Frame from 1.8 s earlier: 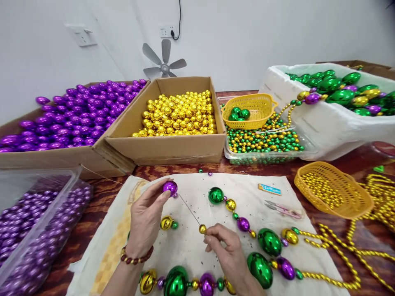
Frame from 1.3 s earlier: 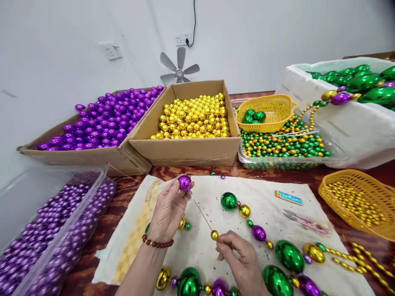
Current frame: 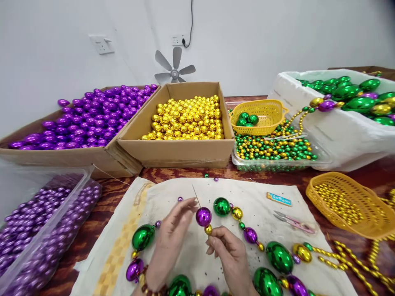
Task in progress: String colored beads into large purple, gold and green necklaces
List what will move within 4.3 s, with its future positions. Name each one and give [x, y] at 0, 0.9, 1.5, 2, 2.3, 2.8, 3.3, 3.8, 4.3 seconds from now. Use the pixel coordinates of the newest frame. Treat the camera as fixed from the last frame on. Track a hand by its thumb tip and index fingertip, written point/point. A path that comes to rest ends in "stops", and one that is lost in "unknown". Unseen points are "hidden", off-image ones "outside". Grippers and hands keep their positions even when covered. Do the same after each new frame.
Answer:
large purple bead: [204, 217] [205, 218] [201, 216] [200, 219] [201, 220] [197, 219] [198, 220] [200, 222] [198, 226]
small green bead: [206, 175] [193, 182] [182, 187] [181, 190] [181, 190] [184, 197] [192, 210] [194, 212] [189, 217]
large gold bead: [173, 229] [173, 229] [173, 229] [173, 229] [173, 229] [173, 229] [173, 227] [174, 200] [170, 194]
long thin beading needle: [197, 198] [202, 207] [197, 207] [194, 210] [195, 210] [189, 205] [187, 204] [189, 206] [184, 209]
left hand: [192, 211]/[195, 199] [209, 175]/[212, 175] [181, 186]/[185, 181] [179, 188]/[186, 183] [179, 188]/[186, 183] [182, 195]/[189, 187] [172, 231]/[177, 223] [169, 199]/[177, 188] [165, 191]/[172, 185]
right hand: [213, 236]/[208, 240] [217, 237]/[212, 242] [215, 238]/[210, 243] [215, 240]/[211, 245] [216, 241]/[212, 246] [212, 239]/[207, 242] [212, 238]/[208, 242] [215, 241]/[210, 245] [213, 241]/[209, 248]

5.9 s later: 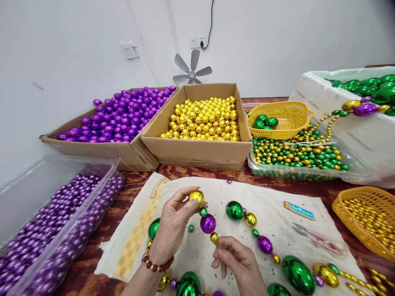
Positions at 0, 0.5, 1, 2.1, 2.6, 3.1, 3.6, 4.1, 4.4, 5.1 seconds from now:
large purple bead: [208, 224] [213, 229] [214, 222] hidden [210, 235] [210, 231] [211, 227] [212, 223] [209, 221] [205, 212]
small green bead: [203, 212] [210, 220] [209, 214] hidden hidden hidden hidden hidden hidden [198, 213]
large gold bead: [196, 199] [201, 207] [200, 204] [197, 218] [201, 222] [202, 218] [202, 216] [199, 215] [197, 214] [190, 211]
long thin beading needle: hidden hidden hidden hidden [199, 192] [201, 192] [202, 185] [195, 176] [180, 175] [177, 167]
purple, gold and green bead necklace: [218, 294] [218, 294] [218, 294] outside outside outside outside outside stops
left hand: [197, 200]/[198, 188] [201, 212]/[200, 197] [194, 200]/[201, 195] [190, 206]/[193, 209] [185, 194]/[189, 191] [180, 219]/[183, 220] [181, 219]/[183, 224] [179, 209]/[179, 213] [181, 205]/[181, 207] [183, 203]/[183, 205]
right hand: [221, 247]/[215, 248] [220, 241]/[217, 249] [223, 235]/[221, 243] [198, 214]/[194, 214] [201, 208]/[198, 214] [203, 208]/[199, 212] [203, 207]/[200, 212] [197, 201]/[196, 208] [188, 199]/[187, 206] [181, 189]/[181, 193]

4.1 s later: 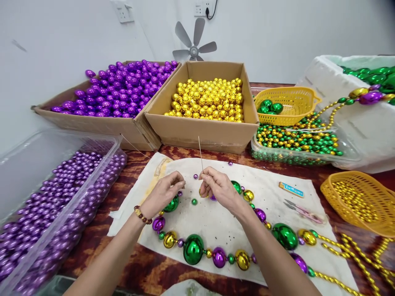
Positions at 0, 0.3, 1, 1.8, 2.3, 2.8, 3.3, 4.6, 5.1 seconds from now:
large purple bead: [213, 197] [211, 195] [207, 189] [203, 186] [204, 186] [195, 189] stops
small green bead: hidden hidden [199, 189] [196, 185] [196, 184] [188, 187] stops
large gold bead: [201, 190] [200, 190] [193, 187] [187, 184] [187, 183] [179, 185] stops
long thin beading needle: [201, 154] [187, 152] [183, 145] [199, 145] [227, 143] [228, 158] [243, 168] hidden hidden
purple, gold and green bead necklace: [219, 257] [219, 258] [219, 257] [219, 256] [219, 255] [218, 257] [220, 256] hidden [220, 246]
left hand: [184, 183]/[184, 187] [187, 180]/[186, 182] [188, 178]/[188, 180] [185, 176]/[184, 179] [184, 177]/[184, 179] [176, 174]/[176, 176] [167, 173]/[167, 173] unknown
right hand: [203, 176]/[201, 182] [195, 174]/[194, 180] [187, 165]/[187, 169] [197, 158]/[196, 164] [213, 151]/[208, 154] [243, 154]/[238, 154] [256, 173]/[255, 175] [322, 237]/[309, 224] [300, 231]/[294, 214]

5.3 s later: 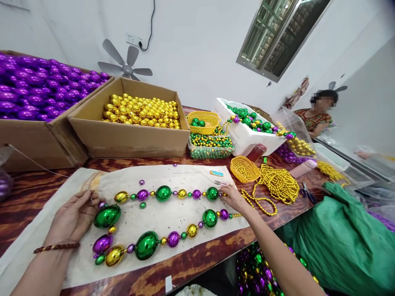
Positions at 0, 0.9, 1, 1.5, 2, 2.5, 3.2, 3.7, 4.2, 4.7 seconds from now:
purple, gold and green bead necklace: [173, 238] [172, 239] [171, 239] [171, 239] [170, 239] [166, 240] [165, 241] stops
right hand: [222, 196]/[217, 190] [200, 196]/[198, 190] [197, 197]/[195, 189] [188, 197]/[186, 195] [176, 199]/[175, 190] [163, 201]/[161, 186] [144, 197]/[146, 194] [129, 201]/[133, 196] [117, 200]/[119, 198] [96, 195]/[93, 199]

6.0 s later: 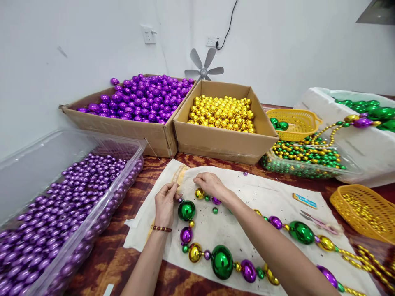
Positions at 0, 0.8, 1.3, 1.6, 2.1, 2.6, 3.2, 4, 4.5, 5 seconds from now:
large purple bead: [216, 200] hidden hidden [220, 206] [223, 203] [228, 204] [229, 199] [218, 198] stops
small green bead: [207, 197] hidden hidden [210, 205] [213, 201] [219, 204] [219, 198] [210, 197] stops
purple, gold and green bead necklace: [248, 271] [255, 286] outside outside [255, 278] [261, 271] [260, 272] [246, 277] [245, 274] [244, 273]
left hand: [179, 184]/[179, 185] [190, 197]/[192, 193] [192, 202]/[193, 196] [199, 202]/[201, 193] [207, 205]/[209, 199] [213, 196]/[217, 192] [213, 188]/[216, 195] [180, 190]/[184, 190] [177, 187]/[177, 186] [176, 183]/[177, 182]
right hand: [195, 179]/[197, 185] [193, 165]/[195, 169] [189, 166]/[191, 174] [187, 162]/[197, 169] [191, 169]/[198, 176] unknown

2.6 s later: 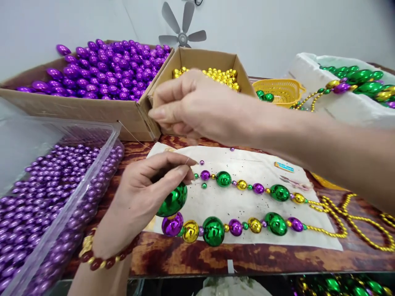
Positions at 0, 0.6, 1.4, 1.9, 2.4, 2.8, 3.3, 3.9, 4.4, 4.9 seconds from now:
purple, gold and green bead necklace: [235, 228] [236, 229] [230, 235] [229, 233] [229, 232] [229, 237] [233, 245] [232, 238] stops
left hand: [188, 169]/[194, 165] [190, 163]/[196, 170] [161, 171]/[166, 171] [158, 169]/[159, 168] [157, 165]/[159, 164] [164, 165]/[167, 163] [176, 167]/[180, 166] [179, 167]/[180, 170] [172, 165]/[172, 168] [176, 163]/[177, 167]

